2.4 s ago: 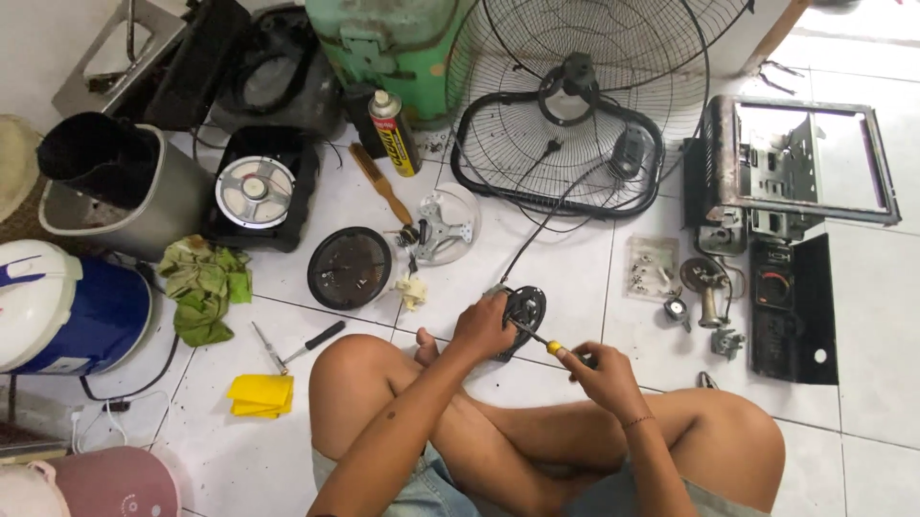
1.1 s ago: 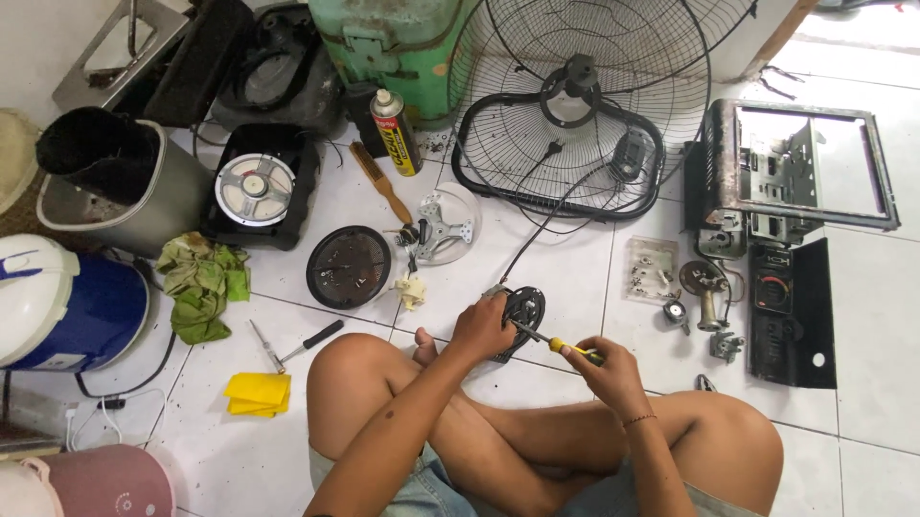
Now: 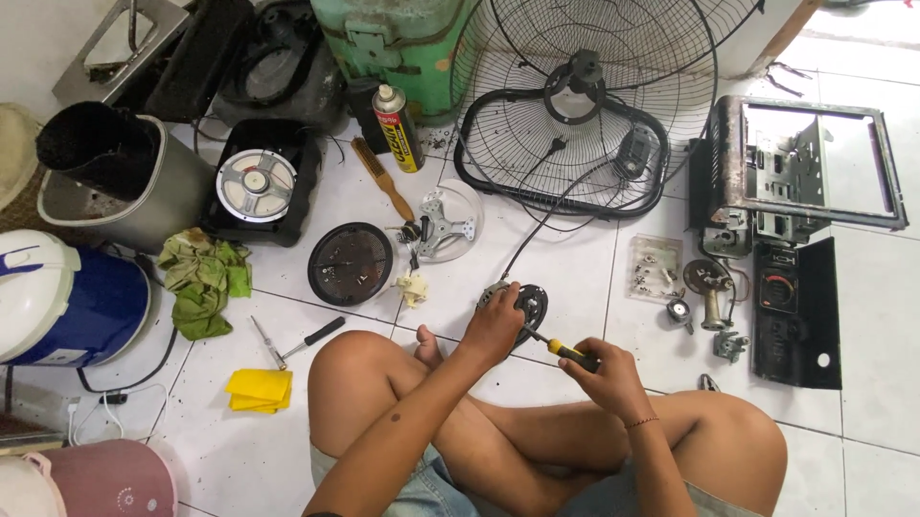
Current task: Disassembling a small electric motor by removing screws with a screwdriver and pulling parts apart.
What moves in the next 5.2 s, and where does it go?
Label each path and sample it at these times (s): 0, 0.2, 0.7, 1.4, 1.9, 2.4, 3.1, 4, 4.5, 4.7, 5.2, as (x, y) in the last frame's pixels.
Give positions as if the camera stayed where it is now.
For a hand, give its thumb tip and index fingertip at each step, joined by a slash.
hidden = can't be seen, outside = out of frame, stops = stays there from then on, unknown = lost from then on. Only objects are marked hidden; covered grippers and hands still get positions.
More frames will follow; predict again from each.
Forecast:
yellow and black screwdriver: (555, 346) (554, 352) (593, 338) (571, 351) stops
left hand: (506, 321)/(510, 321) (506, 321)/(508, 321) (509, 302)/(517, 298) (500, 275)/(502, 273) (495, 275)/(499, 263) (492, 272)/(489, 262) (353, 269)/(354, 265) (366, 280)/(369, 277) (365, 267)/(369, 264) (340, 248)/(341, 242) (327, 254)/(327, 251)
right hand: (566, 360)/(574, 360) (559, 359)/(569, 363) (597, 348)/(602, 357) (573, 352)/(590, 349) stops

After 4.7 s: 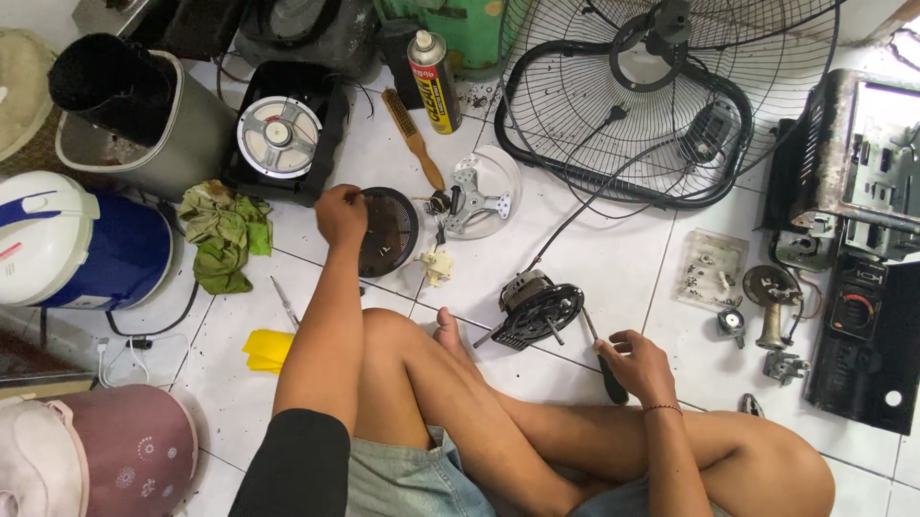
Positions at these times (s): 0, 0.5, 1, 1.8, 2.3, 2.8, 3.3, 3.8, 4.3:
yellow and black screwdriver: (599, 346) (600, 346) (598, 346) (599, 349) (602, 347) (627, 332) (639, 325) (631, 322) (632, 325)
left hand: (360, 202)/(361, 196) (348, 208)/(347, 204) (368, 210)/(369, 209) (364, 217)/(368, 212) (347, 201)/(346, 195) (547, 310)/(539, 267) (442, 235)/(443, 217) (344, 237)/(345, 212) (443, 234)/(445, 215)
right hand: (599, 342)/(618, 342) (598, 341)/(618, 342) (599, 341)/(618, 342) (599, 344)/(618, 344) (598, 371)/(618, 360) (619, 350)/(631, 343) (642, 338)/(640, 337) (632, 335)/(636, 335) (632, 342)/(635, 336)

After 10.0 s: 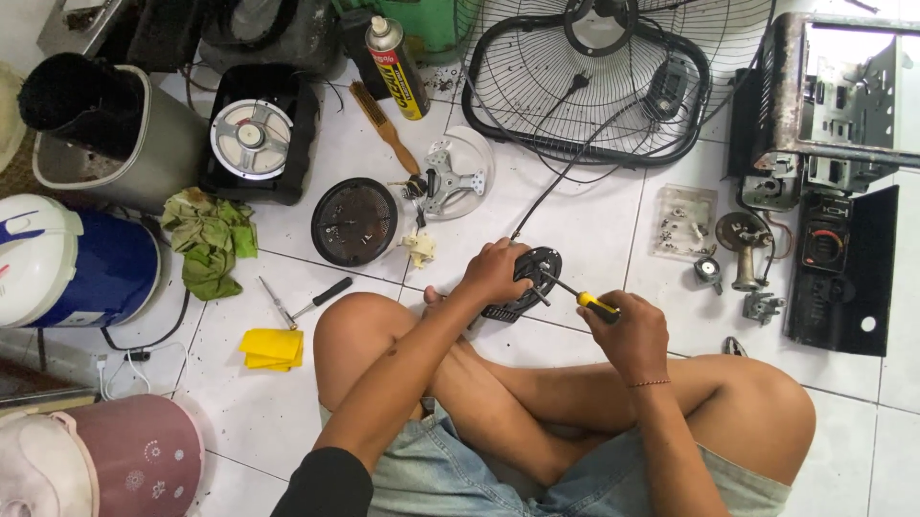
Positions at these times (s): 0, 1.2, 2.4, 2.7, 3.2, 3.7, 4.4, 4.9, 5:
right hand: (587, 314)/(601, 306) (596, 313)/(607, 304) (596, 311)/(607, 296) (597, 304)/(601, 322) (597, 301)/(604, 320) (609, 296)/(605, 330) (605, 303)/(606, 320) stops

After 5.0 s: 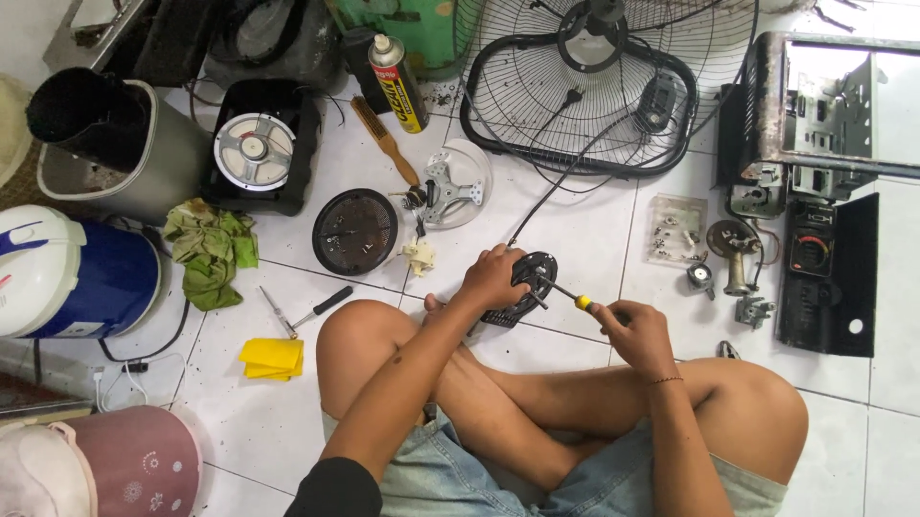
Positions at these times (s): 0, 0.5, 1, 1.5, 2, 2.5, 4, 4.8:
yellow and black screwdriver: (584, 302) (583, 305) (587, 302) (581, 308) (586, 312) (569, 312) (628, 357) (628, 357)
left hand: (524, 287)/(521, 257) (525, 288)/(522, 258) (526, 289)/(523, 259) (526, 288)/(522, 259) (525, 289)/(522, 259) (525, 295)/(527, 257) (540, 276)/(552, 265) (515, 269)/(524, 262)
right hand: (596, 309)/(601, 321) (598, 311)/(603, 320) (594, 319)/(609, 309) (591, 312)/(596, 325) (590, 332)/(595, 315) (567, 292)/(572, 294) (550, 285)/(552, 284) (559, 282)/(555, 281)

